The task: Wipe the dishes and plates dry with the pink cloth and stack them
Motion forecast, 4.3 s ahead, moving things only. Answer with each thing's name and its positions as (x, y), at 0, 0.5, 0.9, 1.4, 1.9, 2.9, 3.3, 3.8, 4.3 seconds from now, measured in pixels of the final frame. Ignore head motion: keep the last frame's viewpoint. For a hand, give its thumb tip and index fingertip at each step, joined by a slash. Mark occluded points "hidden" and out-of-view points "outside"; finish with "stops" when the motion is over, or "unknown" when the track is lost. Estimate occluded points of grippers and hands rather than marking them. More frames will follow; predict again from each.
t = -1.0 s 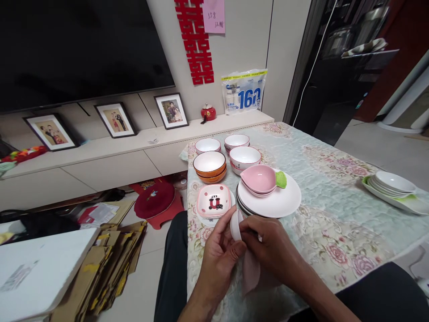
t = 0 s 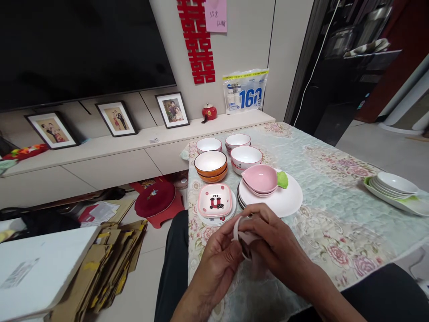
small white dish: (240, 236) (237, 229) (238, 229) (242, 242) (240, 235) (240, 239) (237, 237) (234, 234) (230, 230)
pale pink cloth: (253, 252) (248, 235) (255, 256) (256, 255) (254, 243) (243, 236) (247, 241) (237, 234) (257, 253)
left hand: (243, 242)/(244, 213) (245, 243)/(239, 211) (247, 244)/(240, 213) (246, 240)/(254, 228) (248, 250)/(246, 215) (241, 241)/(245, 218) (232, 238)/(239, 220) (235, 239)/(242, 221) (231, 227)/(226, 211)
right hand: (253, 235)/(240, 236) (250, 234)/(244, 238) (252, 230)/(247, 237) (249, 232)/(234, 230) (253, 222)/(246, 226) (249, 228)/(244, 234) (245, 223)/(245, 230) (245, 227)/(237, 227) (249, 230)/(249, 236)

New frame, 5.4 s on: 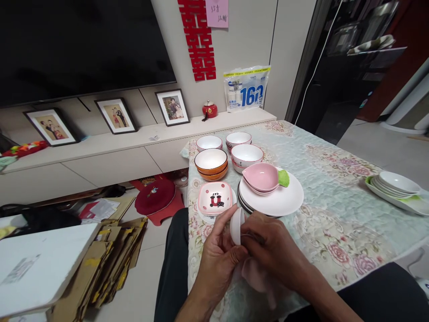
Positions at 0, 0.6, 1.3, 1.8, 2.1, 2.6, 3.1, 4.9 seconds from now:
small white dish: (237, 227) (241, 230) (238, 238) (239, 237) (240, 229) (238, 231) (239, 232) (389, 182)
pale pink cloth: (258, 276) (264, 250) (251, 254) (254, 256) (256, 255) (255, 264) (272, 272) hidden
left hand: (249, 248)/(236, 207) (238, 236)/(239, 212) (248, 251)/(248, 220) (252, 253)/(250, 217) (248, 247)/(237, 209) (250, 250)/(240, 210) (240, 249)/(238, 213) unknown
right hand: (245, 232)/(244, 242) (257, 221)/(252, 228) (247, 229)/(234, 225) (250, 224)/(237, 221) (252, 220)/(247, 223) (246, 226)/(238, 223) (248, 246)/(246, 255) (403, 195)/(394, 195)

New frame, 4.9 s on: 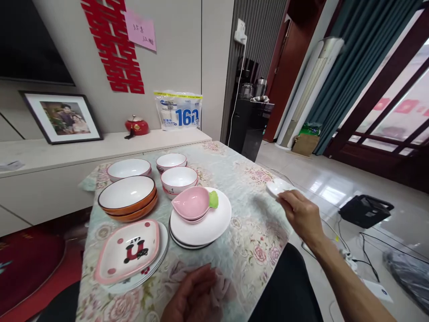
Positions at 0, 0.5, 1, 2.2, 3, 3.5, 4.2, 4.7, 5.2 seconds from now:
small white dish: (276, 189) (281, 181) hidden (274, 189) stops
pale pink cloth: hidden hidden (199, 297) outside outside outside (144, 302) (144, 294) outside
pink bowl with green leaf handle: (192, 202) (192, 202) (192, 202) (191, 207) (172, 282) (171, 273) (177, 283) (178, 287) (178, 280)
right hand: (280, 198)/(277, 198) (285, 185)/(282, 187) (259, 188)/(255, 186) (198, 226)/(188, 229) (215, 286)/(204, 279) (204, 297)/(197, 289) (203, 270)/(197, 261) (199, 274)/(192, 265) (165, 314)/(146, 316)

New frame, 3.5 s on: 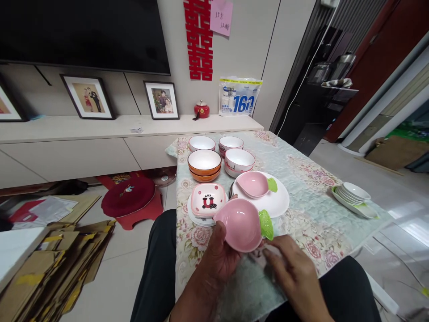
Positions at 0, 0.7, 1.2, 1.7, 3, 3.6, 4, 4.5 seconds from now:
pale pink cloth: (263, 256) (271, 222) (266, 218) (251, 223) (265, 218) (243, 219) (266, 220) (246, 222)
pink bowl with green leaf handle: (241, 224) (248, 233) (251, 235) (250, 230) (251, 236) (260, 260) (258, 250) hidden
left hand: (220, 218)/(233, 199) (241, 228)/(243, 202) (249, 237)/(250, 207) (254, 241)/(254, 209) (242, 226)/(251, 211) (267, 247)/(278, 232) (261, 251)/(266, 216) unknown
right hand: (270, 252)/(263, 244) (274, 231)/(268, 223) (270, 233)/(263, 225) (252, 244)/(240, 239) (270, 230)/(263, 220) (257, 232)/(241, 222) (273, 232)/(269, 228) (259, 242)/(247, 227)

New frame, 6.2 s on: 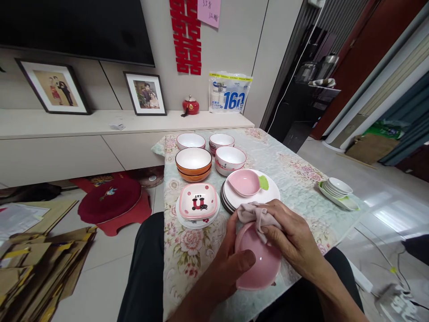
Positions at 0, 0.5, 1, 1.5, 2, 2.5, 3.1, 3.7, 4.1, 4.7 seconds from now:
pale pink cloth: (255, 217) (275, 212) (275, 208) (273, 217) (262, 209) (244, 235) (259, 255) (252, 206) (246, 221) (255, 267)
pink bowl with green leaf handle: (258, 257) (252, 250) (254, 253) (255, 254) (246, 245) (245, 246) (235, 230) (249, 252) (237, 239) (240, 234)
left hand: (254, 255)/(248, 207) (245, 243)/(239, 205) (256, 262)/(249, 220) (260, 273)/(252, 227) (240, 244)/(243, 216) (247, 247)/(246, 217) (240, 241)/(229, 209) (246, 248)/(249, 222) (244, 246)/(240, 213) (247, 254)/(237, 214)
right hand: (262, 221)/(252, 212) (274, 217)/(269, 210) (274, 208)/(269, 198) (265, 216)/(261, 204) (261, 217)/(258, 208) (252, 239)/(241, 229) (251, 252)/(243, 254) (259, 218)/(249, 206) (252, 231)/(244, 224) (253, 257)/(248, 262)

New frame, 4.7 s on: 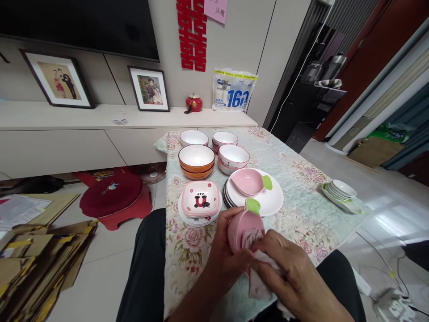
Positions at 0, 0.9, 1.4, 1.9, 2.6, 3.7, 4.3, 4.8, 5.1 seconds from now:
pale pink cloth: (260, 267) (265, 212) (243, 251) (248, 266) (302, 272) (252, 217) (258, 207) (257, 227) (269, 216)
pink bowl with green leaf handle: (245, 233) (253, 246) (242, 228) (242, 232) (274, 236) (255, 244) (255, 243) (256, 250) (254, 237)
left hand: (252, 253)/(241, 212) (247, 245)/(252, 219) (238, 231)/(240, 212) (223, 216)/(246, 208) (260, 247)/(263, 235) (261, 256)/(255, 260) (258, 258)/(254, 265) (262, 259)/(262, 270) (257, 255)/(255, 262)
right hand: (257, 256)/(253, 262) (266, 212)/(262, 202) (244, 250)/(231, 234) (255, 259)/(238, 255) (298, 236)/(283, 214) (265, 230)/(254, 217) (268, 219)/(257, 209) (271, 238)/(262, 226) (276, 225)/(269, 207)

